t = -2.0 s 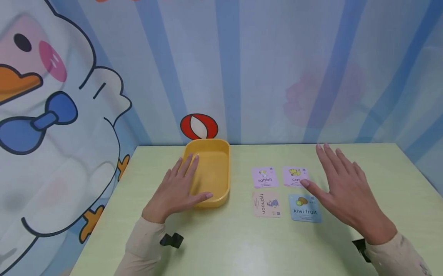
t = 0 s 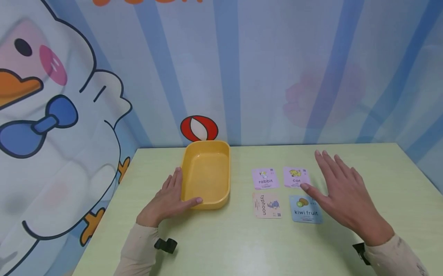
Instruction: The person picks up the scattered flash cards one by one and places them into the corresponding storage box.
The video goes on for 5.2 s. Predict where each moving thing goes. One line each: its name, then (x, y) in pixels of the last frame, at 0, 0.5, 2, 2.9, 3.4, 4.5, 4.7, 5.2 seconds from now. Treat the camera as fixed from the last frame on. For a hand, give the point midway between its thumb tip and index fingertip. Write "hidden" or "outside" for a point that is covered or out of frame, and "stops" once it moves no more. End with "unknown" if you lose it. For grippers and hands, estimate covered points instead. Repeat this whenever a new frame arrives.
right hand: (303, 167) (303, 168) (300, 175) (298, 184) (299, 190) (300, 198) stops

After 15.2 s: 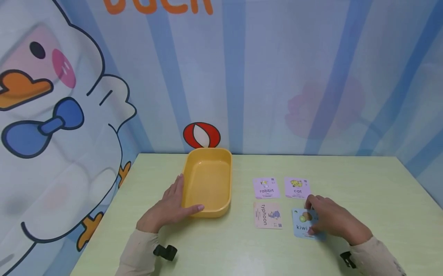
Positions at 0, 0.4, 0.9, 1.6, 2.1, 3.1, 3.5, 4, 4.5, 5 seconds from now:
blue kiwi fruit flash card: (308, 223) (309, 223) (309, 222) (308, 223) (309, 223) (307, 216) (308, 217) (308, 214) stops
right hand: (299, 214) (300, 214) (301, 212) (300, 210) (301, 209) (300, 203) (300, 204) (298, 199) stops

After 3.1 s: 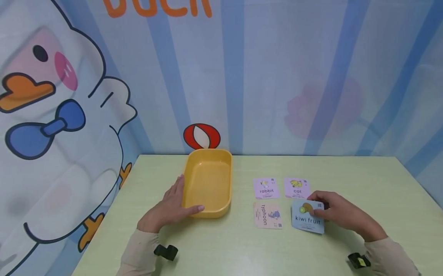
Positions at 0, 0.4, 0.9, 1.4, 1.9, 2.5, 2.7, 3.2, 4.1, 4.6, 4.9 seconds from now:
blue kiwi fruit flash card: (307, 216) (307, 217) (308, 214) (309, 214) (308, 212) (307, 208) (305, 207) (302, 204) (299, 200) (297, 198) (294, 196)
right hand: (300, 203) (300, 203) (298, 199) (298, 199) (300, 196) (299, 192) (298, 191) (297, 188) (294, 186) (292, 184) (290, 182)

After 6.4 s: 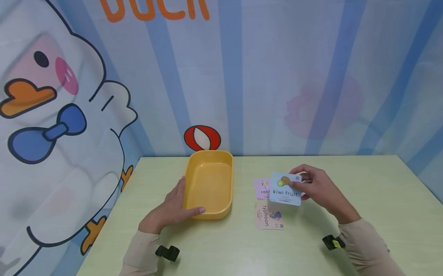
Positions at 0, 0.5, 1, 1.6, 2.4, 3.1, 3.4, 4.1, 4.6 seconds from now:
blue kiwi fruit flash card: (285, 189) (283, 188) (281, 187) (280, 187) (277, 186) (273, 186) (272, 186) (268, 186) (265, 185)
right hand: (283, 176) (281, 175) (279, 175) (278, 174) (276, 174) (273, 174) (272, 174) (268, 173) (264, 173)

